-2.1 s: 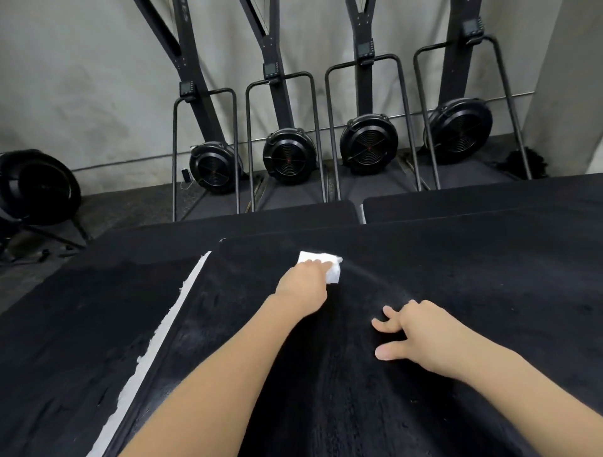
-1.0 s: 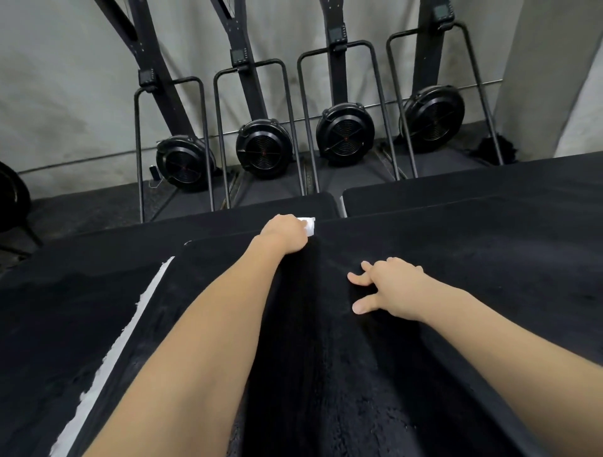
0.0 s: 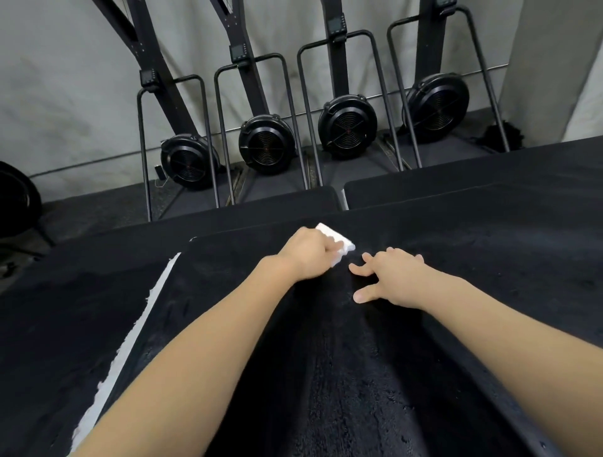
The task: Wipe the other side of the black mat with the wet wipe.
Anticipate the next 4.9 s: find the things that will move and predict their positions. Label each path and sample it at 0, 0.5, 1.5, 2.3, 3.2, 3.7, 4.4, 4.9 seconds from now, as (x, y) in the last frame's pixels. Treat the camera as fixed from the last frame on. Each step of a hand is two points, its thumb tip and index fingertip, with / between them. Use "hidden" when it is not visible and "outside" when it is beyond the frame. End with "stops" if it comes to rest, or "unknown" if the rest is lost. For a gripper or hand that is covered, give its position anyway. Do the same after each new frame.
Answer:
white wet wipe: (335, 242) (333, 247) (346, 326) outside outside outside outside outside
left hand: (339, 247)/(341, 251) (333, 257)/(337, 260) (338, 335)/(357, 364) outside outside outside outside outside
right hand: (351, 297)/(348, 264) (354, 293)/(351, 261) (376, 358)/(372, 304) (380, 355)/(376, 311) outside outside outside outside

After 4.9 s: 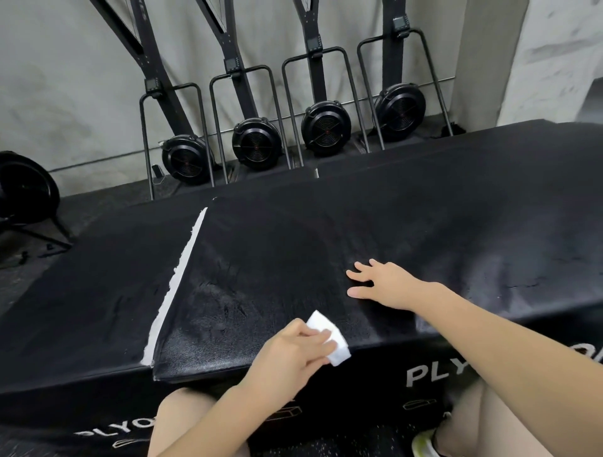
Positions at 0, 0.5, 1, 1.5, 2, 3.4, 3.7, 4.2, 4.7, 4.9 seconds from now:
white wet wipe: (330, 336) (372, 330) (355, 291) (343, 278) (330, 236) (322, 217) (319, 191) (329, 182) (332, 193) (332, 178)
left hand: (326, 362)/(337, 341) (372, 354)/(375, 343) (341, 297)/(354, 287) (336, 283)/(342, 282) (321, 243)/(329, 236) (317, 221)/(322, 220) (316, 193)/(317, 197) (334, 182)/(332, 193) (331, 194)/(337, 195) (329, 179)/(331, 188)
right hand: (348, 289)/(346, 269) (348, 290)/(345, 270) (365, 277)/(358, 254) (357, 261)/(351, 247) (350, 259)/(341, 238) (344, 231)/(337, 214) stops

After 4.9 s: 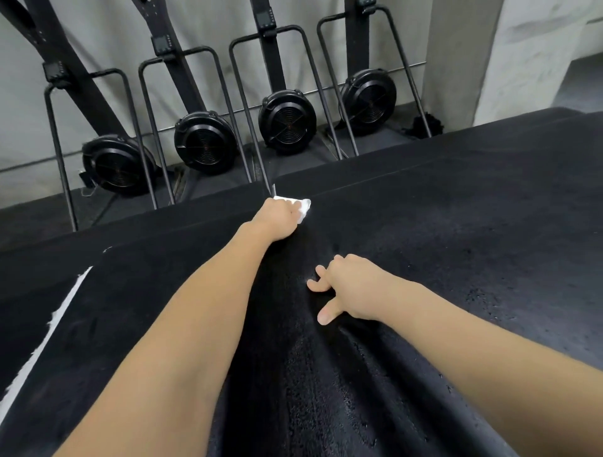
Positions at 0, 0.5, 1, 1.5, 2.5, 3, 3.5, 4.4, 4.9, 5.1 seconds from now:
white wet wipe: (296, 207) (307, 269) (342, 402) outside hidden outside outside outside outside outside
black mat with a frayed white edge: (367, 306) (367, 306) (367, 306) (367, 306) (393, 269) (356, 320) (301, 362) stops
left hand: (291, 209)/(295, 224) (308, 268)/(309, 294) (340, 418)/(343, 444) outside outside unknown
right hand: (318, 316)/(305, 279) (321, 315)/(324, 297) (385, 404)/(400, 444) outside unknown

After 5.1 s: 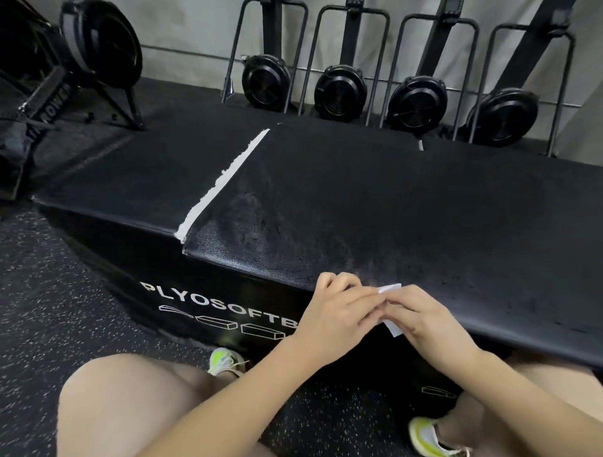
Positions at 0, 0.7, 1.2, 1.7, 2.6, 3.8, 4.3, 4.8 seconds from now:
white wet wipe: (391, 306) (343, 293) (283, 269) (317, 277) (186, 224) (281, 261) (376, 292) (387, 298)
black mat with a frayed white edge: (419, 221) (419, 221) (386, 221) (384, 221) (362, 221) (408, 222) (422, 227) (436, 233)
left hand: (382, 303)/(384, 293) (205, 259)/(202, 261) (174, 247)/(200, 247) (166, 247)/(200, 245) (136, 249)/(202, 245) (185, 244)/(199, 242) (188, 242)/(198, 242) (189, 253)/(193, 256)
right hand: (390, 317)/(375, 307) (349, 306)/(345, 298) (285, 282)/(280, 281) (325, 300)/(309, 284) (193, 235)/(200, 240) (284, 282)/(287, 278) (377, 307)/(375, 300) (401, 319)/(390, 311)

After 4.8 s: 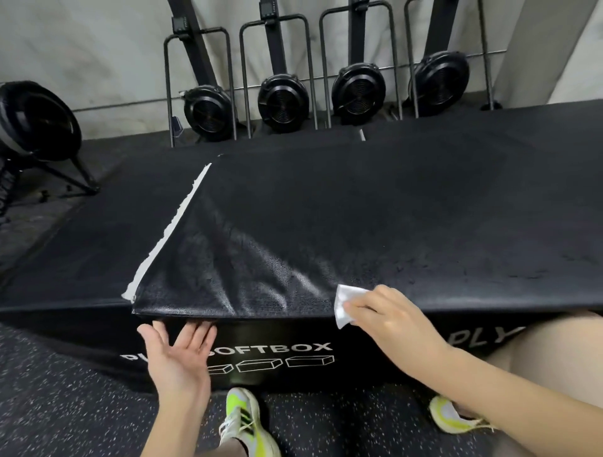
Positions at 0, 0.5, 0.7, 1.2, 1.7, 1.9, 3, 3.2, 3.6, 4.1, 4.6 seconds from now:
white wet wipe: (351, 304) (371, 254) (361, 227) (388, 250) (371, 200) (372, 212) (360, 172) (357, 147) (365, 151) (368, 146) (374, 168)
left hand: (137, 326)/(152, 321) (312, 277)/(319, 263) (360, 274)/(371, 264) (374, 254)/(382, 241) (374, 197)/(363, 198) (371, 223)/(370, 217) (359, 176)/(360, 168) (357, 155)/(356, 150) (367, 153)/(365, 151) (370, 149)/(367, 145) (376, 172)/(376, 173)
right hand: (370, 320)/(355, 317) (380, 272)/(376, 268) (367, 236)/(373, 244) (411, 218)/(398, 217) (391, 197)/(388, 188) (391, 199)/(388, 191) (381, 175)/(382, 168) stops

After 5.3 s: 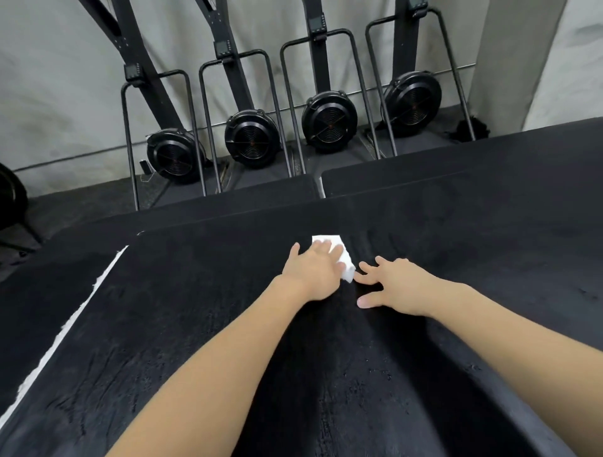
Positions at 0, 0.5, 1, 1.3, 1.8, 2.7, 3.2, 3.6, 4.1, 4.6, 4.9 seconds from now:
white wet wipe: (334, 255) (343, 349) (338, 323) (354, 396) (342, 373) (372, 452) outside outside outside outside outside
left hand: (336, 263)/(338, 244) (346, 360)/(341, 342) (345, 337)/(342, 306) (360, 421)/(353, 378) (345, 390)/(346, 353) outside/(377, 431) outside outside outside outside outside/(408, 441)
right hand: (357, 298)/(351, 270) (367, 336)/(362, 304) (376, 371)/(369, 327) (377, 369)/(370, 327) (379, 368)/(372, 328) (403, 428)/(391, 373) outside/(416, 445) outside/(418, 453) outside/(422, 451) outside/(421, 448) outside

